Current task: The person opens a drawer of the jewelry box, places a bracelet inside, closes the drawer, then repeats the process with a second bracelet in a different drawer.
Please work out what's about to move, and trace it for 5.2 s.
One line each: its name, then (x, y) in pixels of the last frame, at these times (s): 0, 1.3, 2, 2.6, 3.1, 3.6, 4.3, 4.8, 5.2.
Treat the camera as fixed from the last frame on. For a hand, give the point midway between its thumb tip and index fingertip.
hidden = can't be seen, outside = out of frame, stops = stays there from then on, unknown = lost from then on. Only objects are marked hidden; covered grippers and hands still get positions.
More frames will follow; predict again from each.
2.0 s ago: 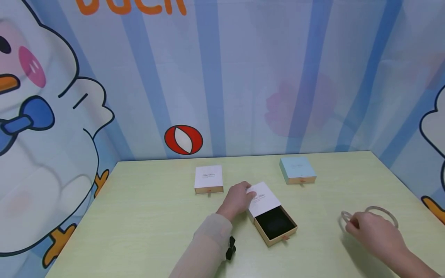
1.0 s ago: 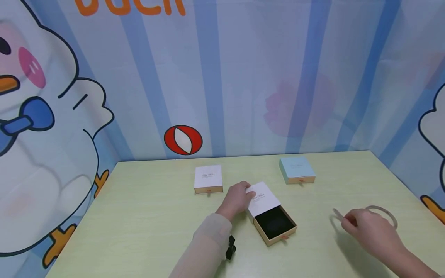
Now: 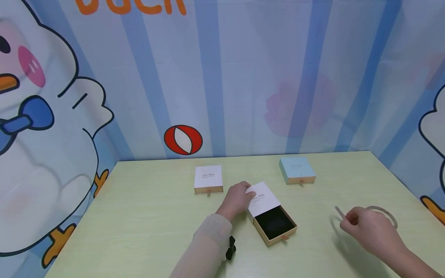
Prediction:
translucent pale bangle bracelet: (343, 215) (338, 217) (336, 219) (329, 220) (323, 219) (316, 219) (305, 221) (298, 217) (295, 217)
right hand: (335, 216) (333, 214) (331, 214) (327, 214) (324, 212) (318, 211) (307, 212) (299, 209) (296, 209)

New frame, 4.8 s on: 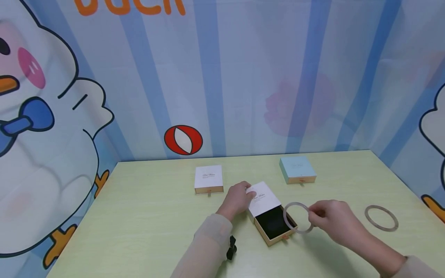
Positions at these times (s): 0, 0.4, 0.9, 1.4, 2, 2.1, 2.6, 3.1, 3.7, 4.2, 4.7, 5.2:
translucent pale bangle bracelet: (298, 217) (296, 217) (289, 216) (283, 221) (279, 224) (278, 225) (277, 227) (276, 225) (273, 223) (271, 221) stops
right hand: (300, 209) (296, 209) (290, 211) (285, 216) (283, 222) (282, 223) (280, 228) (277, 228) (274, 227) (272, 225) stops

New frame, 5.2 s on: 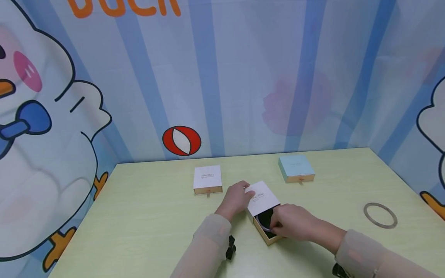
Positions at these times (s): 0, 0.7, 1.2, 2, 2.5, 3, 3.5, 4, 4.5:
right hand: (267, 225) (268, 221) (274, 218) (282, 218) (283, 220) (283, 219) (282, 218) (281, 216) (280, 214)

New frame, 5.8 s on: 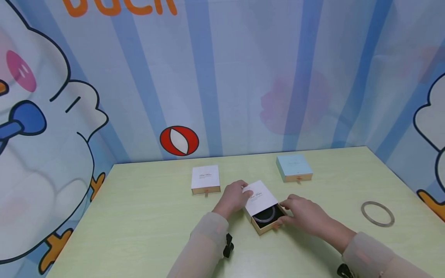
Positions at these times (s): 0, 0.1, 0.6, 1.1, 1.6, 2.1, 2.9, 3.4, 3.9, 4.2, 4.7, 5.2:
white jewelry box with drawer: (261, 200) (261, 200) (261, 200) (261, 200) (261, 200) (260, 200) (260, 199) (256, 198) (255, 196) (255, 193) (252, 188) (250, 182)
left hand: (247, 184) (247, 184) (247, 184) (247, 184) (247, 184) (247, 185) (250, 190) (258, 200) (258, 202) (255, 198) (247, 191) (242, 185)
right hand: (275, 208) (274, 208) (274, 206) (272, 203) (273, 206) (271, 203) (269, 204) (267, 202) (268, 196) (266, 196) (262, 191) (261, 184)

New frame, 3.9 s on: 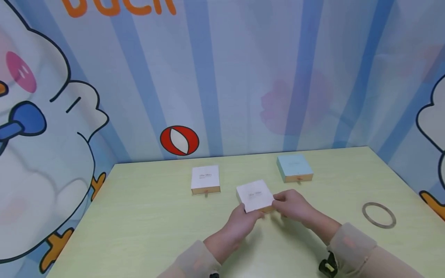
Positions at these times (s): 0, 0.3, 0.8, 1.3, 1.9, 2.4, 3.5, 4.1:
white jewelry box with drawer: (255, 197) (255, 194) (252, 189) (250, 183) (248, 178) stops
left hand: (257, 203) (254, 198) (247, 191) (242, 185) (240, 180) (241, 178) (268, 172) (276, 177)
right hand: (268, 197) (266, 196) (262, 191) (261, 185) (258, 180) (258, 178) (286, 166) (302, 166)

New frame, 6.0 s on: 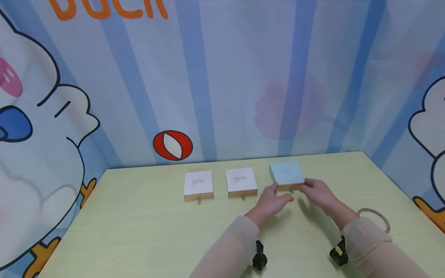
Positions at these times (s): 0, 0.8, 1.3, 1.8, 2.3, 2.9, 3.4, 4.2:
light blue jewelry box: (287, 175) (285, 181) (283, 185) (283, 189) (281, 193) (281, 198) (281, 203) (279, 208)
left hand: (279, 185) (277, 189) (275, 194) (275, 199) (273, 210) (273, 216) (271, 222) (272, 228)
right hand: (297, 179) (296, 185) (295, 188) (295, 193) (295, 197) (295, 202) (294, 206) (294, 208)

